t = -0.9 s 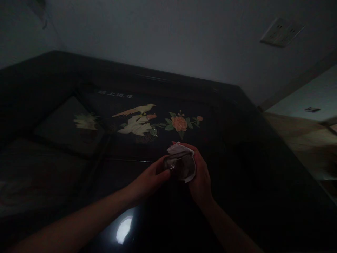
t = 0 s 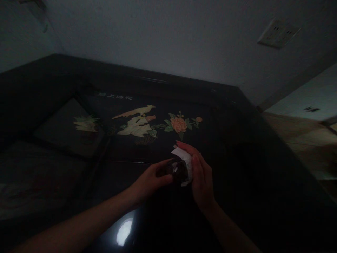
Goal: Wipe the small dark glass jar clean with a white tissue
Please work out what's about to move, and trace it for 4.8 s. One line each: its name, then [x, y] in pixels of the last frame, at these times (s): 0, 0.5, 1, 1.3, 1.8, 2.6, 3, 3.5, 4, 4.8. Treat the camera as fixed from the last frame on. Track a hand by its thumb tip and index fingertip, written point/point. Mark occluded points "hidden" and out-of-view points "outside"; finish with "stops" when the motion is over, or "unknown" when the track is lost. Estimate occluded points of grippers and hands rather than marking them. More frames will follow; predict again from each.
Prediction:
small dark glass jar: [176, 170] [177, 172] [178, 168] [180, 168] [179, 148] [169, 152] [180, 150] [168, 151] [179, 149] [167, 151]
white tissue: [185, 161] [180, 164] [187, 159] [189, 161] [185, 140] [173, 147] [187, 140] [173, 145] [187, 140] [172, 146]
left hand: [176, 178]/[181, 163] [177, 177]/[181, 164] [177, 176]/[180, 160] [178, 180]/[181, 159] [179, 153]/[177, 144] [183, 156]/[176, 145] [181, 157]/[178, 146] [183, 156]/[177, 145] [179, 155]/[178, 146] [182, 155]/[175, 145]
right hand: [193, 157]/[178, 147] [186, 164]/[175, 150] [194, 154]/[179, 147] [198, 155]/[181, 151] [195, 134]/[179, 134] [179, 151]/[168, 140] [195, 135]/[180, 134] [178, 151]/[167, 139] [195, 135]/[179, 135] [178, 151]/[166, 140]

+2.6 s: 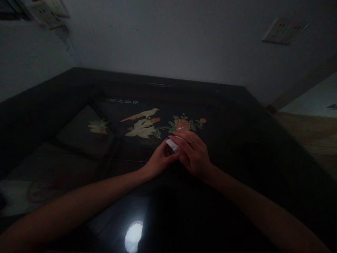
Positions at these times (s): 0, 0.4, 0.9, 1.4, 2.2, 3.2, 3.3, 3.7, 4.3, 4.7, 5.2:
small dark glass jar: [170, 150] [180, 148] [170, 149] [180, 147] [169, 149] [172, 148] [170, 148] [176, 148] [167, 143] [168, 143] [173, 142]
white tissue: [173, 145] [187, 139] [173, 143] [187, 138] [173, 144] [177, 141] [173, 142] [183, 139] [172, 139] [178, 138] [182, 135]
left hand: [183, 153]/[178, 144] [180, 154]/[179, 145] [183, 153]/[179, 144] [179, 152]/[179, 145] [182, 152]/[177, 144] [182, 154]/[177, 144] [183, 153]/[178, 144] [179, 150]/[177, 143] [176, 141]/[175, 138] stops
right hand: [178, 149]/[168, 138] [194, 134]/[180, 134] [178, 148]/[167, 138] [194, 134]/[179, 134] [178, 148]/[166, 138] [183, 143]/[172, 132] [179, 147]/[168, 134] [189, 137]/[175, 127] [177, 145]/[169, 129] [183, 140]/[175, 124] [182, 137]/[177, 122]

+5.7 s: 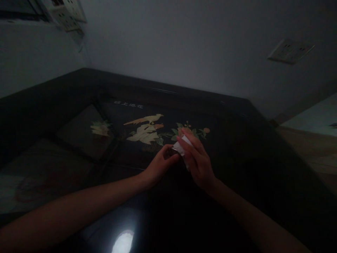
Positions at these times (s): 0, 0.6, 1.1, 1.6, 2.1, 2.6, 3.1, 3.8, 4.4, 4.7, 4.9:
small dark glass jar: [174, 154] [179, 154] [177, 154] [178, 154] [177, 153] [178, 155] [176, 155] [172, 154] [184, 153] [186, 155] [189, 156]
white tissue: [182, 147] [187, 145] [186, 149] [188, 146] [187, 148] [187, 149] [185, 151] [183, 147] [192, 151] [195, 155] [197, 155]
left hand: [180, 154]/[179, 147] [181, 159]/[179, 149] [181, 158]/[179, 150] [181, 160]/[179, 150] [180, 157]/[179, 150] [183, 161]/[179, 151] [181, 158]/[180, 151] [182, 157]/[181, 148] [181, 159]/[181, 150] [185, 168]/[183, 148] [184, 168]/[178, 151]
right hand: [185, 153]/[177, 136] [192, 146]/[183, 134] [189, 148]/[181, 134] [190, 149]/[182, 134] [191, 147]/[182, 134] [188, 152]/[179, 138] [188, 152]/[178, 139] [183, 157]/[174, 142] [199, 142]/[185, 136] [203, 146]/[188, 139] [205, 148]/[192, 140]

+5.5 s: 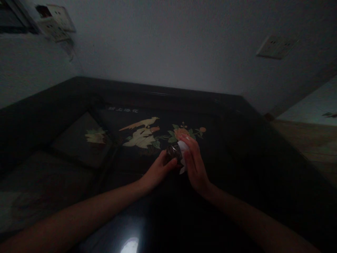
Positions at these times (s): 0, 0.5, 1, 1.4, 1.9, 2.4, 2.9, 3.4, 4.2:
small dark glass jar: [174, 155] [175, 152] [172, 157] [170, 157] [178, 154] [168, 157] [179, 155] [168, 158] [174, 157]
left hand: [177, 158]/[180, 149] [178, 159]/[176, 147] [180, 162]/[182, 152] [180, 163]/[179, 152] [179, 164]/[180, 146] [179, 161]/[179, 151] [180, 165]/[179, 150] [180, 162]/[178, 153] [180, 166]/[179, 152]
right hand: [186, 151]/[180, 139] [191, 146]/[183, 136] [182, 154]/[175, 137] [180, 155]/[172, 138] [191, 142]/[178, 135] [179, 158]/[169, 144] [193, 141]/[179, 137] [178, 160]/[167, 148] [186, 151]/[174, 141]

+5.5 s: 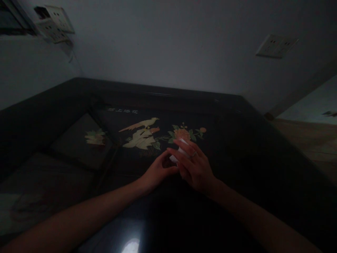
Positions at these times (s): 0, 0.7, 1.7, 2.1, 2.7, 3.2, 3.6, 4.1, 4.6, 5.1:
small dark glass jar: [169, 161] [179, 157] [178, 156] [173, 160] [177, 159] [170, 160] [173, 159] [178, 158] [172, 160] [180, 156]
white tissue: [177, 154] [189, 152] [190, 154] [182, 160] [188, 154] [180, 157] [183, 159] [190, 155] [182, 162] [190, 161]
left hand: [181, 169]/[179, 155] [180, 169]/[178, 154] [180, 169]/[178, 155] [180, 170]/[178, 155] [181, 167]/[179, 155] [180, 164]/[178, 155] [178, 165]/[178, 154] [180, 171]/[179, 156] [180, 170]/[179, 153] [179, 166]/[179, 147]
right hand: [179, 163]/[168, 149] [192, 144]/[177, 140] [192, 140]/[176, 141] [182, 157]/[170, 146] [189, 144]/[175, 142] [179, 160]/[168, 151] [184, 153]/[172, 145] [192, 145]/[177, 141] [182, 155]/[169, 148] [194, 143]/[181, 141]

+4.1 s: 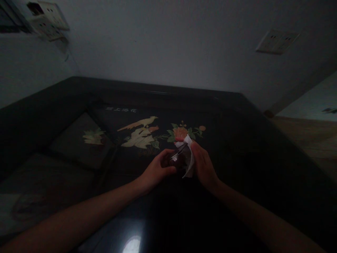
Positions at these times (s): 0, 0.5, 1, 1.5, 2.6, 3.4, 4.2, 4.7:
small dark glass jar: [177, 157] [171, 159] [179, 154] [180, 153] [175, 152] [177, 152] [168, 156] [178, 153]
white tissue: [189, 153] [181, 160] [189, 159] [188, 160] [186, 151] [188, 150] [178, 146] [183, 149]
left hand: [179, 170]/[178, 154] [180, 168]/[178, 152] [178, 165]/[178, 146] [177, 162]/[173, 151] [171, 153]/[178, 150] [171, 152]/[178, 150] [177, 158]/[179, 150] [176, 159]/[178, 150]
right hand: [191, 143]/[176, 139] [181, 154]/[168, 146] [193, 142]/[180, 139] [195, 144]/[185, 139] [186, 148]/[190, 131] [187, 144]/[187, 132] [179, 157]/[169, 145] [191, 144]/[180, 136]

